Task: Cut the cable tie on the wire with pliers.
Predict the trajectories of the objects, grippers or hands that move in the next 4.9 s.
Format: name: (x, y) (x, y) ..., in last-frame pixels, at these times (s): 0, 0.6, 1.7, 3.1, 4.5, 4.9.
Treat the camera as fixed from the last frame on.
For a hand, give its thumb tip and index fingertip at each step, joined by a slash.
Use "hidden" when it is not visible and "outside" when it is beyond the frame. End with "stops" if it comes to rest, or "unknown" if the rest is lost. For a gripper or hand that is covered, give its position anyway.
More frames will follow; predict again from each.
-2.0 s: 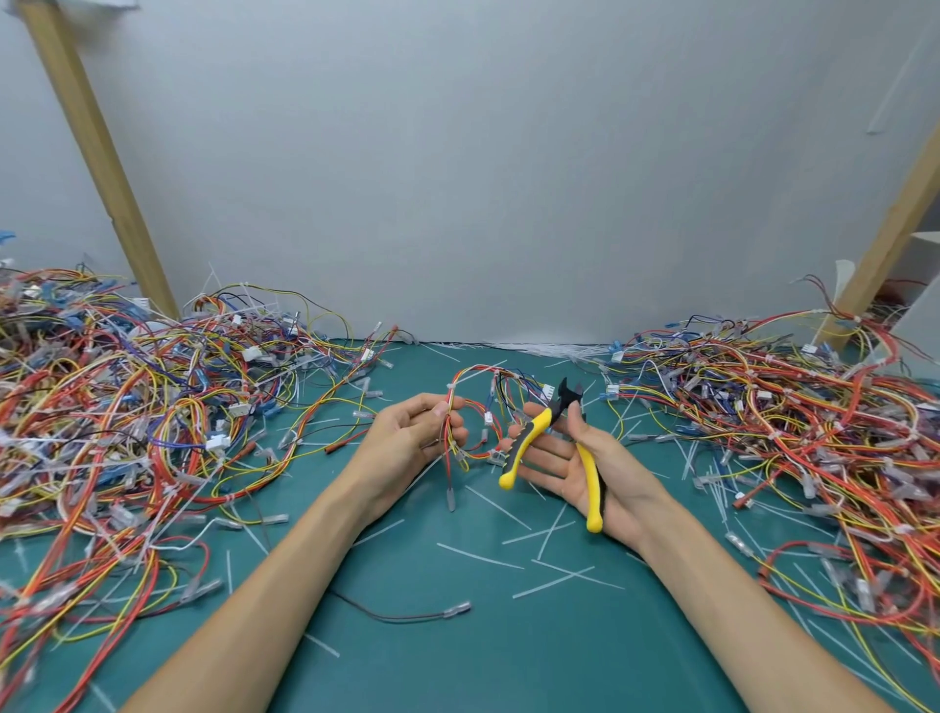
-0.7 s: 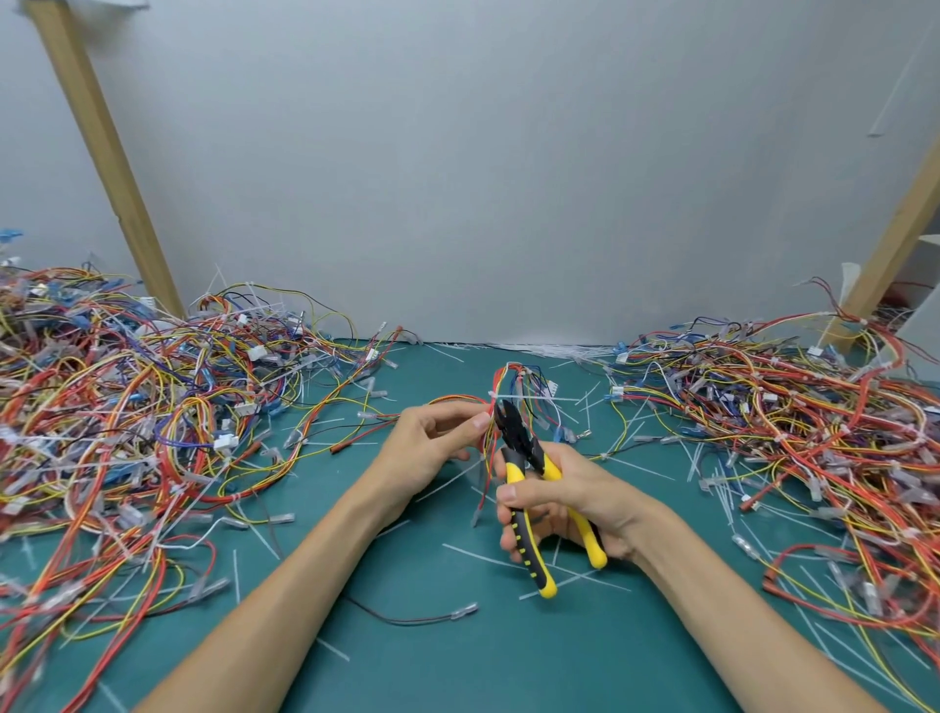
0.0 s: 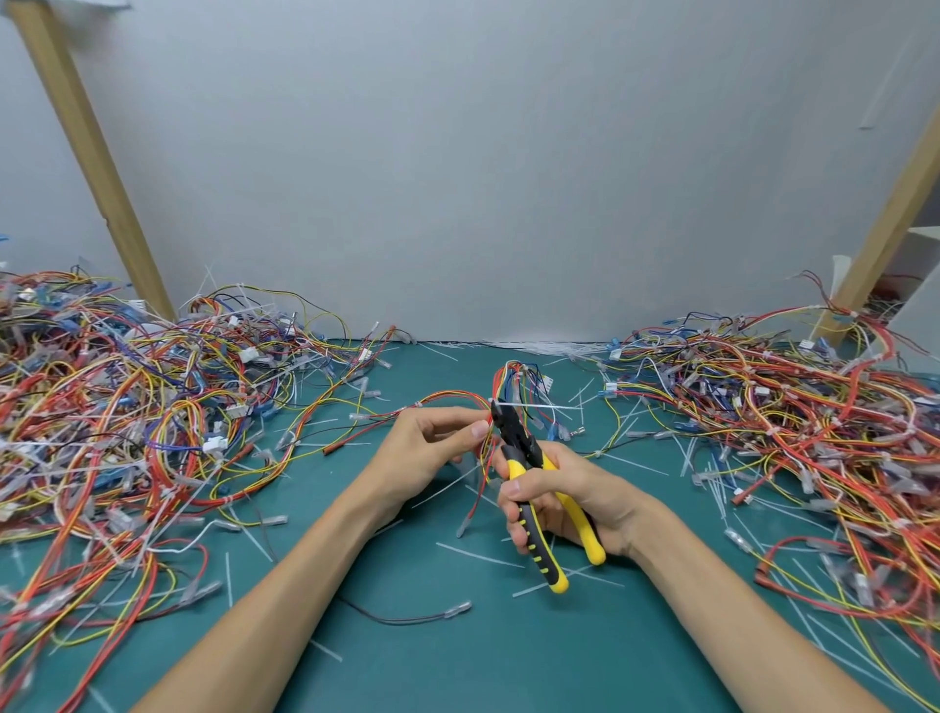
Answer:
yellow and black cutting pliers: (538, 478) (536, 474) (528, 475) (526, 483) (521, 486) (520, 466)
left hand: (483, 428)/(496, 420) (485, 435)/(499, 431) (486, 437)/(500, 436) (483, 441)/(497, 437) (488, 425)/(505, 434) (508, 451)/(509, 440)
right hand: (495, 495)/(499, 479) (483, 476)/(497, 479) (471, 469)/(501, 489) (477, 460)/(502, 490) (472, 485)/(499, 503) (482, 490)/(518, 488)

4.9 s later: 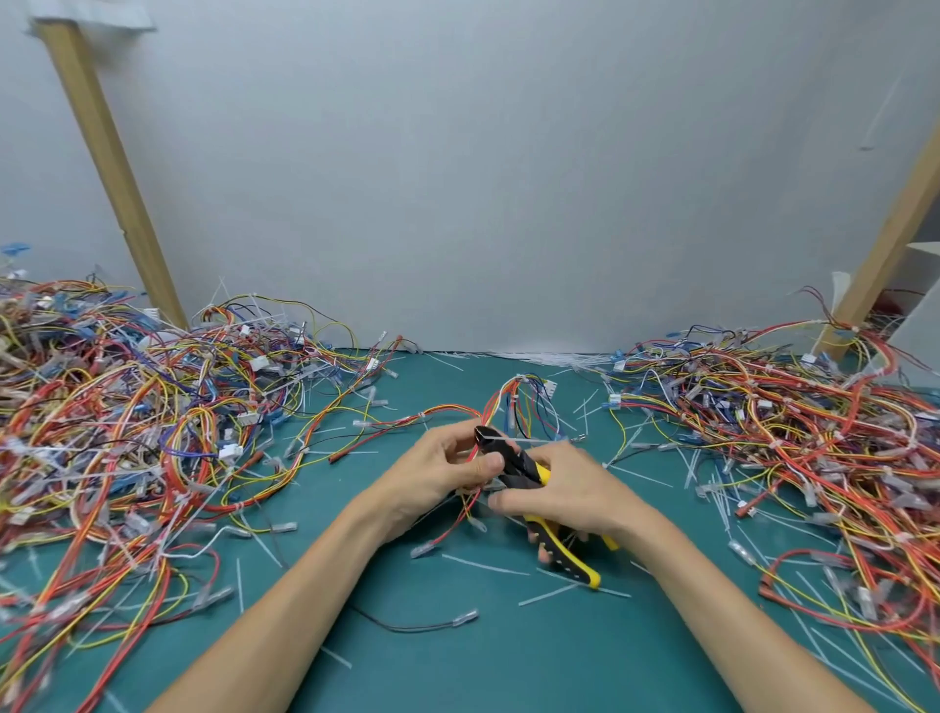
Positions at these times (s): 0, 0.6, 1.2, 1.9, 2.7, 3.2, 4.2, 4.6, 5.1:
yellow and black cutting pliers: (526, 476) (522, 448) (537, 447) (540, 449) (542, 445) (546, 451) (619, 409) (621, 407) (639, 409)
multicolored wire harness with cable ties: (482, 420) (473, 428) (488, 434) (484, 436) (483, 450) (485, 454) (490, 429) (511, 430) (467, 476)
left hand: (514, 462)/(515, 451) (489, 427)/(490, 434) (489, 435)/(490, 441) (488, 437)/(496, 438) (487, 437)/(495, 439) (491, 442)/(497, 445) (483, 410)/(485, 455) (503, 324)/(541, 363) (456, 522)/(463, 512)
right hand: (488, 500)/(524, 498) (518, 474)/(545, 457) (540, 484)/(561, 463) (544, 484)/(568, 475) (546, 462)/(574, 470) (547, 466)/(575, 474) (591, 421)/(588, 442) (590, 419)/(579, 436) (608, 417)/(598, 434)

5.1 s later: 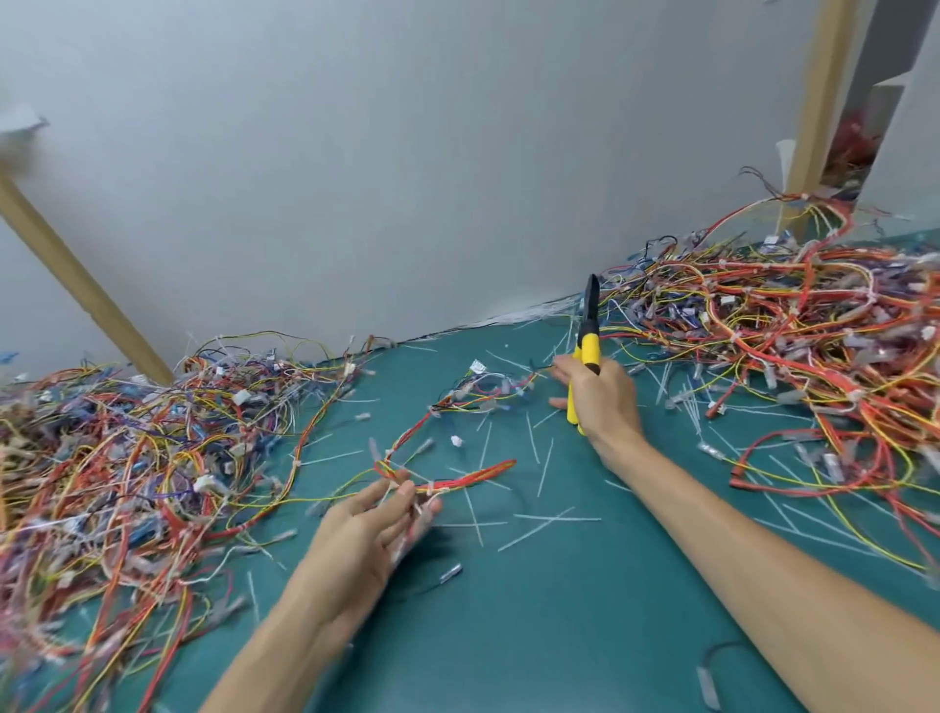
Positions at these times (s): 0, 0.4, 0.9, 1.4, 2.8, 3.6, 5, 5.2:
yellow and black cutting pliers: (589, 341) (624, 340) (653, 346) (645, 343) (609, 341) (561, 349) (490, 408) (489, 411)
multicolored wire harness with cable ties: (426, 448) (434, 467) (449, 475) (477, 462) (440, 486) (420, 482) stops
left hand: (418, 492)/(427, 482) (412, 508)/(398, 550) (420, 382)/(424, 383) (526, 398)/(522, 372) (469, 393)/(485, 417) (396, 386)/(410, 413) (427, 405)/(418, 411) (429, 406)/(420, 413)
right hand: (559, 357)/(558, 375) (590, 349)/(580, 372) (619, 340)/(610, 358) (612, 339)/(601, 355) (577, 352)/(570, 367) (544, 373)/(535, 378) (486, 427)/(495, 388) (482, 431)/(490, 397)

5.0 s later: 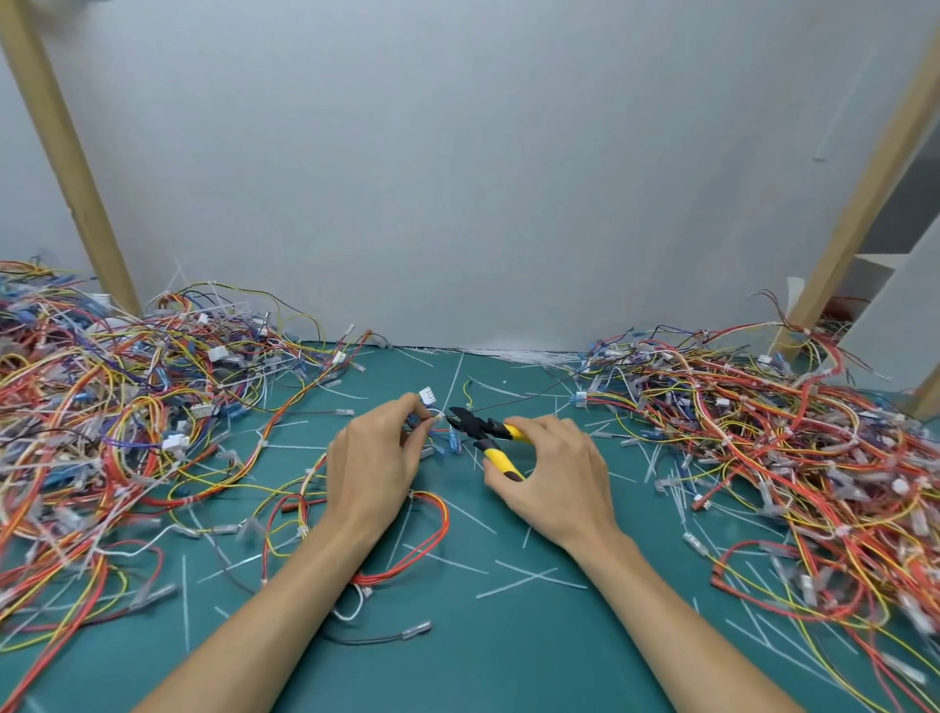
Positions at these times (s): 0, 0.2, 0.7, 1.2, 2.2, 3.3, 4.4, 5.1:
left hand: (432, 421)/(422, 424) (436, 422)/(426, 427) (433, 423)/(428, 426) (432, 415)/(441, 422) (435, 419)/(443, 428) (441, 430)/(448, 450) stops
right hand: (486, 460)/(502, 422) (482, 463)/(495, 430) (482, 456)/(501, 449) (480, 449)/(504, 451) (476, 453)/(499, 452) (474, 457)/(501, 455) stops

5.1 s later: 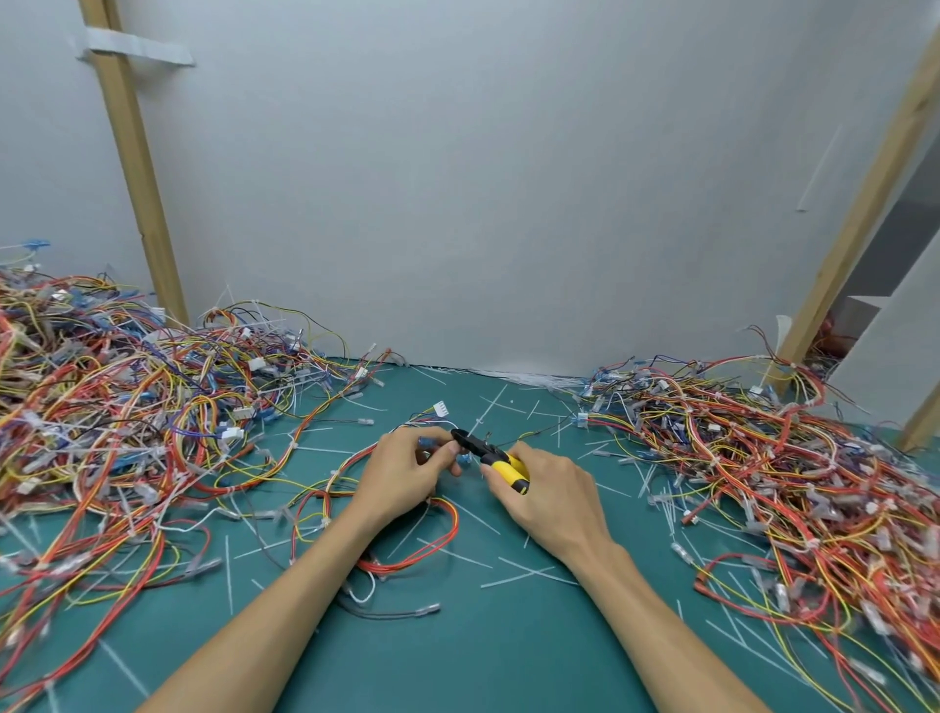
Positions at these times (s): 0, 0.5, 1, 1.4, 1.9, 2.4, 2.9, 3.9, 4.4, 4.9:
yellow and black cutting pliers: (501, 463) (500, 463) (503, 466) (502, 465) (501, 464) (500, 464) (501, 463) (545, 421) stops
multicolored wire harness with cable ties: (414, 510) (415, 506) (417, 509) (418, 507) (417, 507) (417, 507) (418, 506) (400, 482) (380, 498) (404, 467)
left hand: (455, 442)/(463, 458) (452, 443)/(462, 456) (452, 444)/(460, 459) (454, 443)/(463, 458) (451, 443)/(461, 460) (450, 441)/(462, 453) (453, 440)/(462, 453) (423, 360)/(457, 377) (321, 489)/(301, 503) (397, 445)/(398, 443)
right hand: (484, 468)/(509, 470) (483, 469)/(508, 470) (485, 470)/(505, 464) (484, 469)/(510, 473) (484, 470)/(501, 462) (484, 469)/(508, 471) (485, 466)/(515, 475) (529, 430)/(553, 414) stops

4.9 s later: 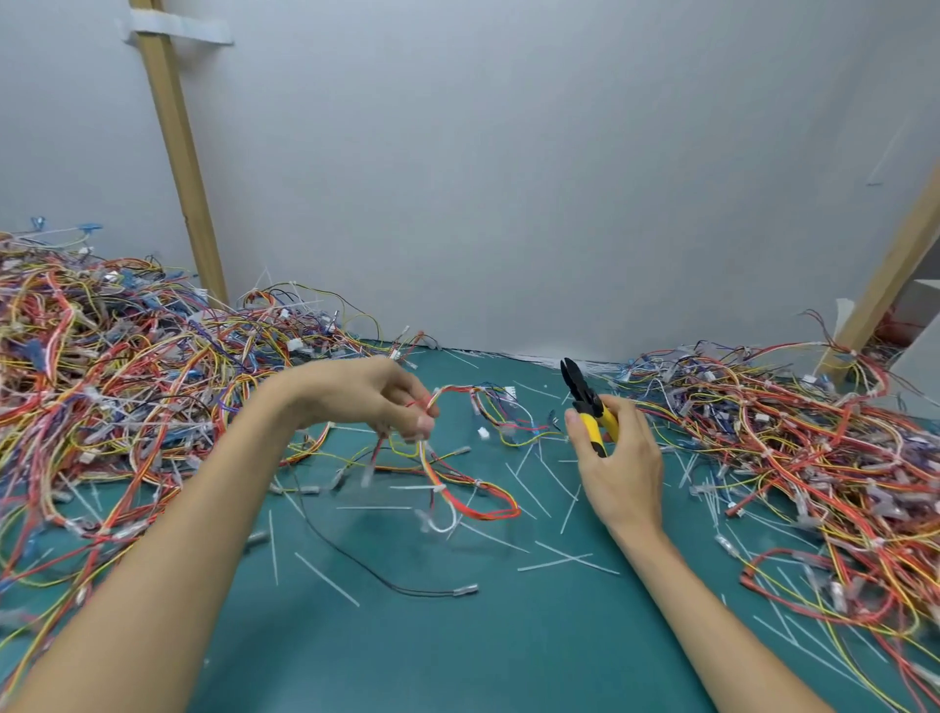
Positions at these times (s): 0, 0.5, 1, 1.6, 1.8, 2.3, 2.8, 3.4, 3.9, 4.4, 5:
yellow and black cutting pliers: (590, 410) (598, 411) (608, 409) (604, 411) (613, 409) (560, 425) (554, 424) (539, 437) (533, 443) (541, 433) (543, 444)
multicolored wire harness with cable ties: (441, 448) (526, 442) (523, 440) (499, 423) (497, 424) (492, 424) (495, 415) (488, 410) (492, 413) (498, 402) (497, 410)
left hand: (434, 426)/(435, 424) (474, 448)/(527, 396) (534, 457)/(564, 428) (495, 435)/(484, 449) (502, 441)/(485, 449) (476, 442)/(487, 431) (493, 428)/(479, 437) (483, 420)/(464, 447) (489, 430)/(474, 453) (492, 411)/(489, 408) (489, 420)/(481, 434)
right hand: (571, 414)/(590, 406) (580, 413)/(596, 407) (589, 409)/(604, 408) (589, 409)/(600, 412) (602, 403)/(599, 424) (547, 430)/(556, 437) (546, 439)/(572, 417) (533, 452)/(551, 424) (522, 460)/(542, 433) (533, 438)/(541, 443) (524, 455)/(543, 440)

